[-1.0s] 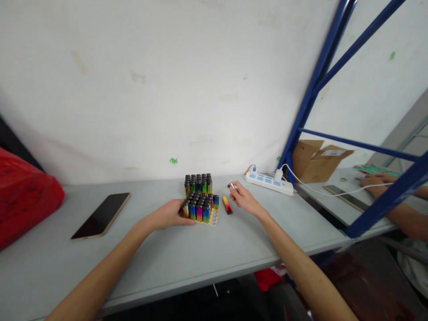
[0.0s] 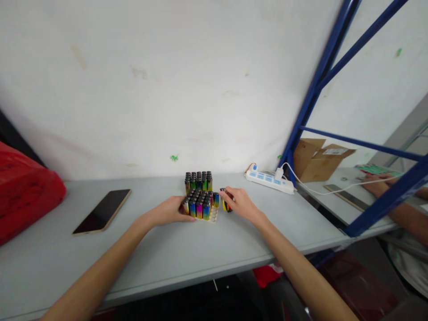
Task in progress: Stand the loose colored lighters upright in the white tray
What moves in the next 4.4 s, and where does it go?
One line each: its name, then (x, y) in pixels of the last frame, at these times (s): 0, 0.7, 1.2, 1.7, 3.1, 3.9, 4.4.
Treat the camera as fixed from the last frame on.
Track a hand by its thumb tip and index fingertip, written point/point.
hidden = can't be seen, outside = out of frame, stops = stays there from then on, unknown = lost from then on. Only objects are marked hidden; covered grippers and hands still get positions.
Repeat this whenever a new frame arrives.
red and yellow gradient lighter: (225, 193) (217, 200) (216, 202) (216, 202) (216, 202) hidden hidden
red and yellow gradient lighter: (227, 206) (226, 202) (226, 200) (232, 186) (228, 188) (215, 203) (218, 201)
right hand: (220, 193)/(227, 201) (215, 204)/(220, 206) (224, 199)/(227, 194) (231, 185)/(228, 190) (228, 185)/(223, 191) (214, 207)/(218, 207) (214, 207)/(224, 213)

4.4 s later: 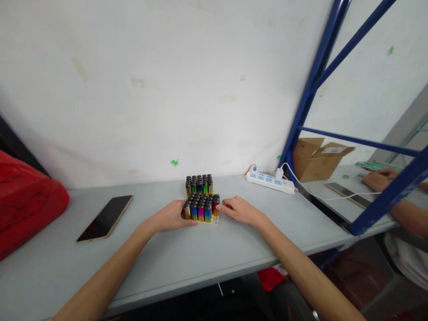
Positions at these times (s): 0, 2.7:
right hand: (215, 210)/(225, 216) (223, 176)/(214, 179)

